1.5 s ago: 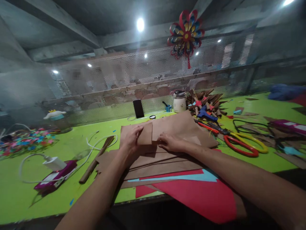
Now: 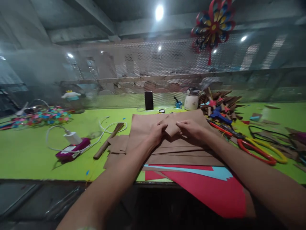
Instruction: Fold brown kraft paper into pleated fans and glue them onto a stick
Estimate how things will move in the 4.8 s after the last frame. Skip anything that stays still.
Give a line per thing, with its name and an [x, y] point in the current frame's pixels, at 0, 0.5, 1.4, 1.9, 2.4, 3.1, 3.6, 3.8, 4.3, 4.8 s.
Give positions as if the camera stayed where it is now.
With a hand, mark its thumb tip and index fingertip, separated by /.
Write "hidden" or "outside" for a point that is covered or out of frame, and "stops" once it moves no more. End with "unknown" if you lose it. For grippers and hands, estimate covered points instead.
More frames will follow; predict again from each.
small brown kraft paper piece: [172, 126] [168, 126] [167, 136] hidden hidden hidden hidden hidden hidden [160, 142]
large brown kraft paper sheet: [168, 130] [170, 129] [172, 129] [172, 126] [174, 125] [174, 119] [172, 117] [174, 118] [173, 119] [177, 129]
left hand: [169, 125]/[170, 121] [164, 123]/[165, 120] [166, 131]/[167, 129] [169, 134]/[174, 131] [171, 140]/[168, 138] [165, 134]/[169, 132] [164, 134]/[167, 135] [165, 133]/[167, 134] [166, 136]/[169, 137] [168, 136]/[167, 137]
right hand: [176, 125]/[176, 131] [190, 140]/[183, 143] [207, 146]/[202, 145] [201, 148]/[199, 148] [202, 139]/[199, 141] [194, 137]/[186, 134] [189, 146]/[184, 141] [184, 153]/[177, 148] [174, 149]/[172, 144] [186, 137]/[184, 134]

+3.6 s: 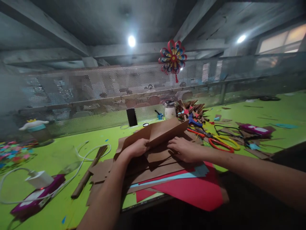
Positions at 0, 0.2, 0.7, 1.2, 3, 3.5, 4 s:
small brown kraft paper piece: hidden hidden hidden [148, 158] [153, 135] [148, 132] [147, 132]
large brown kraft paper sheet: [153, 133] [154, 133] [153, 135] [158, 142] [154, 147] stops
scissors with red and yellow handles: [210, 137] [210, 137] [210, 137] [210, 137] [211, 132] [180, 149] [173, 151]
left hand: [151, 149]/[153, 149] [151, 147]/[153, 147] [153, 150]/[155, 150] [155, 150]/[154, 151] [150, 136]/[150, 134] [143, 134]/[146, 129] [143, 134]/[146, 129]
right hand: [173, 154]/[169, 151] [170, 162]/[164, 159] [161, 161]/[159, 157] [171, 147]/[169, 144] [212, 134]/[214, 134] [189, 161]/[187, 159] [180, 161]/[179, 160]

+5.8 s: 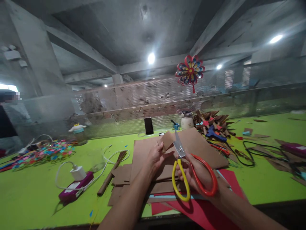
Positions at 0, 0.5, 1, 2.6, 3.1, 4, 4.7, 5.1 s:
small brown kraft paper piece: [168, 141] [167, 141] [168, 141] [173, 148] [179, 153] [173, 153] [181, 164] [172, 154]
scissors with red and yellow handles: [182, 155] [181, 157] [180, 153] [202, 145] [212, 147] [225, 149] stops
left hand: [164, 143]/[165, 140] [164, 143]/[165, 140] [165, 143]/[166, 140] [170, 147]/[170, 143] [175, 150]/[175, 147] [169, 147]/[172, 147] [177, 157]/[181, 157] [169, 151]/[171, 149]
right hand: [182, 150]/[181, 161] [180, 155]/[181, 163] [183, 149]/[181, 164] [196, 148]/[199, 147] [207, 143]/[206, 143] [187, 139]/[187, 141] [210, 158]/[205, 159] [217, 172]/[211, 174]

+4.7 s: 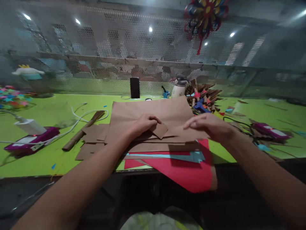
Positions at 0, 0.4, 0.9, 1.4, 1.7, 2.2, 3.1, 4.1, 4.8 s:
small brown kraft paper piece: [159, 130] [152, 120] [153, 119] [153, 120] [154, 121] [160, 127] [160, 126] [161, 127] [146, 117]
large brown kraft paper sheet: [151, 119] [151, 119] [151, 119] [151, 119] [151, 119] [151, 119] [151, 119] [144, 116] [155, 126]
left hand: [157, 124]/[161, 124] [150, 117]/[152, 115] [150, 117]/[152, 115] [151, 118]/[153, 116] [151, 118]/[153, 116] [157, 123]/[158, 116] [156, 121]/[156, 118] unknown
right hand: [191, 128]/[185, 128] [192, 140]/[186, 141] [193, 145]/[188, 143] [193, 144]/[194, 138] [193, 138]/[195, 136] [175, 114]/[176, 118] [163, 120]/[161, 117] [167, 114]/[163, 113] [162, 125]/[161, 118]

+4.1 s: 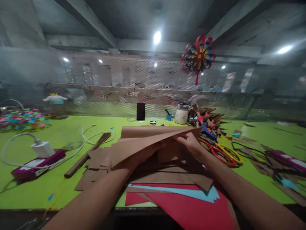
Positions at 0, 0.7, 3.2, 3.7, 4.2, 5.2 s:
small brown kraft paper piece: [169, 152] [152, 140] [166, 144] [167, 149] [168, 151] [170, 150]
large brown kraft paper sheet: [153, 141] [161, 153] stops
right hand: [174, 138]/[170, 137] [170, 149]/[168, 141] [172, 137]/[167, 135] [175, 140]/[170, 140] [173, 142]/[169, 142] [173, 139]/[170, 141]

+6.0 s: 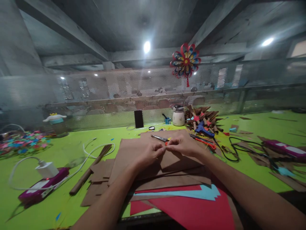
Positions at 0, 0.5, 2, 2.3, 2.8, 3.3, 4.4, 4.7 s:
right hand: [167, 148]/[170, 152] [170, 147]/[175, 152] [171, 144]/[178, 148] [171, 144]/[177, 148] [174, 136]/[175, 141] [169, 150]/[169, 150] [170, 148]/[171, 149] [170, 148]/[172, 149]

